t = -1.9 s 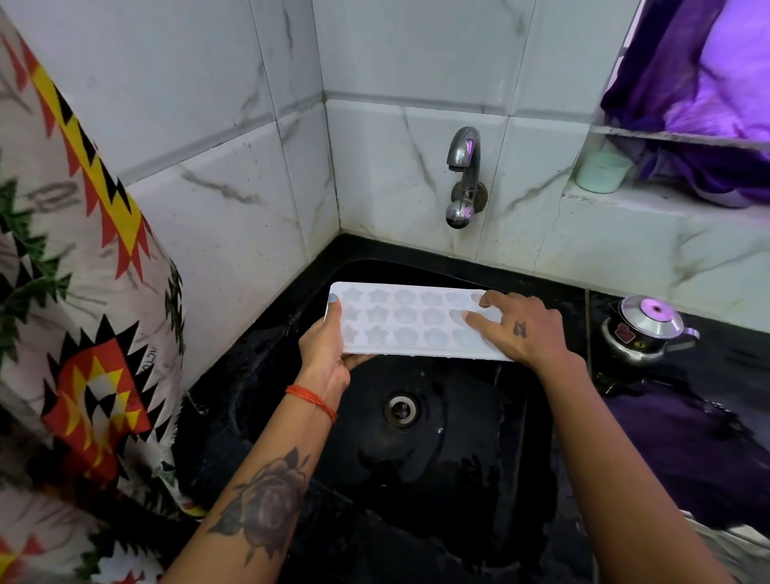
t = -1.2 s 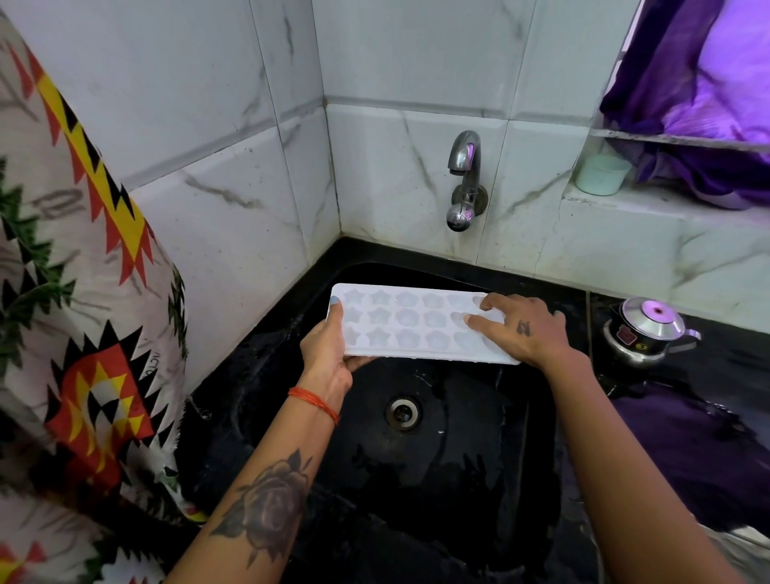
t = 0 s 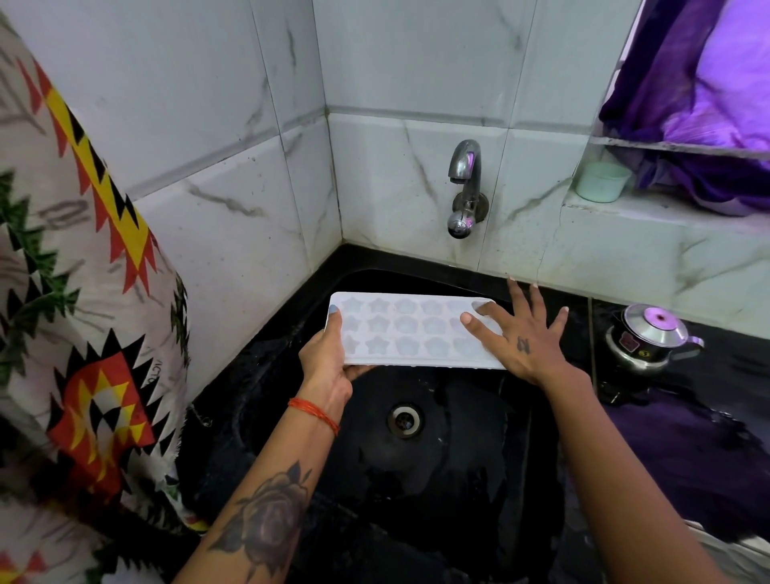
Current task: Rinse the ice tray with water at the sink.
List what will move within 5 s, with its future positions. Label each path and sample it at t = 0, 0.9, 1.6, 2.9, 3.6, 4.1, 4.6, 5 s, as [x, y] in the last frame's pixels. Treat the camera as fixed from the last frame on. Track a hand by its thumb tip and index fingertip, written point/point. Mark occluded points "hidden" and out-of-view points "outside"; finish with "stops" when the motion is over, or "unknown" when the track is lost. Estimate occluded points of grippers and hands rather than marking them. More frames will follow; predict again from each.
right hand: [467, 319]/[470, 311] [446, 320]/[451, 309] [440, 320]/[448, 303] [445, 324]/[450, 305] [447, 324]/[452, 306] [451, 321]/[456, 312] [429, 318]/[434, 304] [432, 323]/[437, 308]

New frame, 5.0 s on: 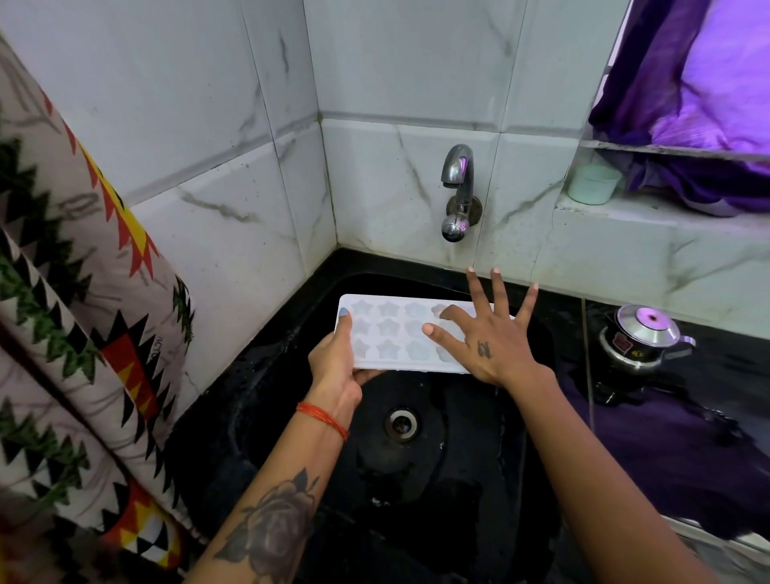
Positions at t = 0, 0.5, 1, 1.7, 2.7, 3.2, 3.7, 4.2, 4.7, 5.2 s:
white ice cube tray: [433, 334] [431, 336] [434, 337] [438, 338] [439, 338] [439, 339] [442, 341] stops
right hand: [427, 327]/[432, 312] [428, 328]/[432, 314] [422, 328]/[430, 313] [402, 331]/[414, 311] [402, 332]/[409, 315] [404, 332]/[410, 314] [395, 328]/[409, 306] [380, 335]/[387, 315] stops

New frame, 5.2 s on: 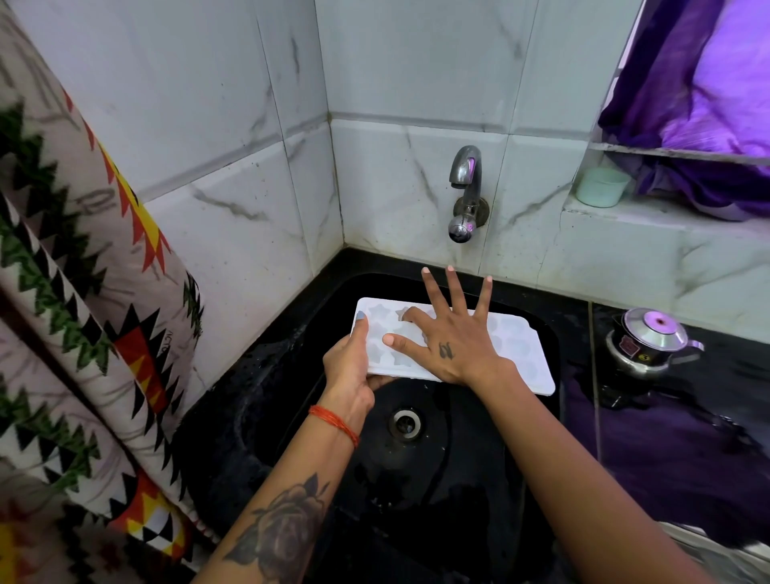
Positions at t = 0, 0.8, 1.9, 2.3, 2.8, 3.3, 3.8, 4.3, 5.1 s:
white ice cube tray: [450, 346] [455, 347] [455, 351] [456, 350] [442, 347] [431, 342] [428, 342] [424, 341] [422, 339]
left hand: [367, 311]/[380, 323] [376, 314]/[386, 325] [377, 316]/[387, 329] [380, 315]/[388, 330] [359, 319]/[372, 331] [353, 316]/[364, 332] [350, 318]/[362, 333] [346, 318]/[356, 333] [345, 317]/[355, 332]
right hand: [386, 336]/[394, 313] [377, 318]/[384, 309] [373, 324]/[375, 316] [372, 321]/[375, 316] [407, 330]/[412, 310] [476, 342]/[489, 342] [474, 344]/[487, 344] [472, 344]/[486, 345] [472, 342]/[477, 334]

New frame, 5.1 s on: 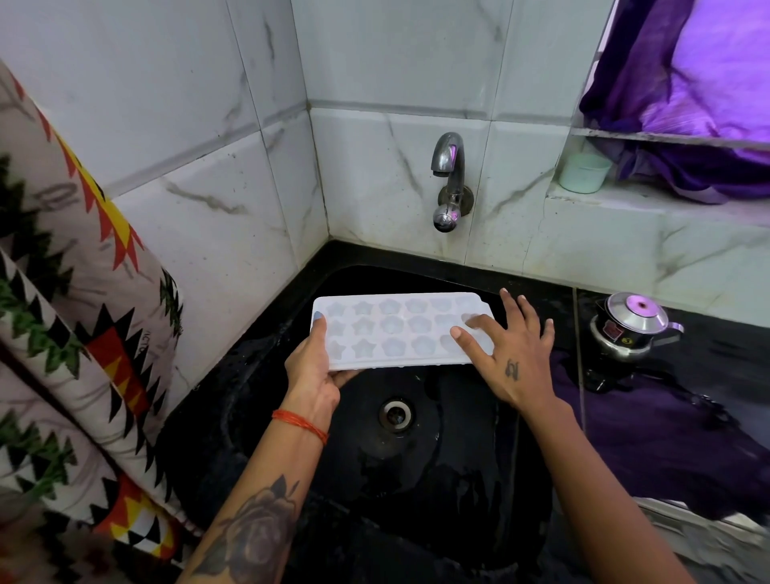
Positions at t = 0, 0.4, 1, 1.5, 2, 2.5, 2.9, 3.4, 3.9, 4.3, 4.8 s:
right hand: [458, 332]/[463, 323] [457, 333]/[468, 334] [433, 332]/[441, 325] [435, 334]/[442, 325] [437, 335]/[446, 329] [438, 337]/[447, 333] [441, 339]/[444, 330] [441, 332]/[452, 326] [411, 341]/[420, 330] [412, 343]/[422, 328] [411, 344]/[426, 332]

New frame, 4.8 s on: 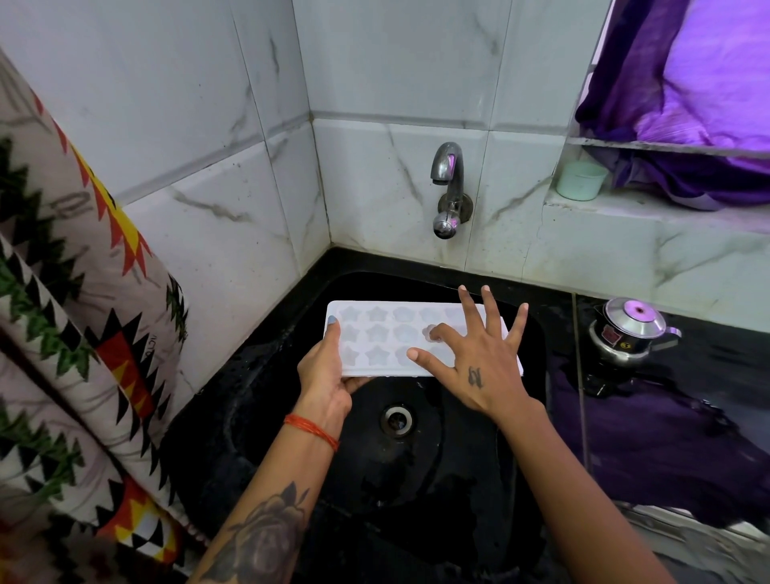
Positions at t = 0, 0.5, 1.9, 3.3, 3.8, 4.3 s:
white ice cube tray: [421, 338] [422, 338] [429, 346] [437, 347] stops
left hand: [341, 315]/[354, 327] [343, 314]/[356, 327] [348, 318]/[363, 331] [353, 320]/[370, 332] stops
right hand: [412, 348]/[427, 337] [414, 348]/[427, 338] [395, 357]/[402, 342] [372, 358]/[379, 338] [375, 356]/[385, 341] [375, 359]/[385, 345]

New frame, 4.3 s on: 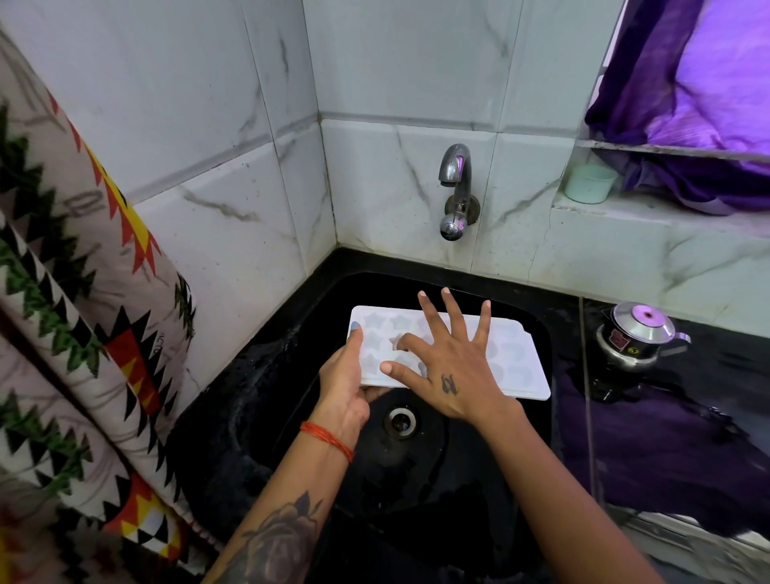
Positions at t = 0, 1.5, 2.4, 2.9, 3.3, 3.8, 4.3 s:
white ice cube tray: [445, 352] [450, 352] [448, 354] [434, 346] [420, 340] [415, 343] [415, 342]
left hand: [361, 321]/[378, 334] [366, 320]/[384, 331] [366, 323]/[384, 334] [353, 320]/[368, 331] [342, 318]/[355, 331] [337, 321]/[351, 334] [335, 322]/[349, 335]
right hand: [382, 360]/[391, 347] [361, 350]/[370, 344] [366, 348]/[365, 340] [421, 344]/[433, 333] [479, 359]/[503, 361] [477, 365]/[476, 366] [475, 365]/[476, 360]

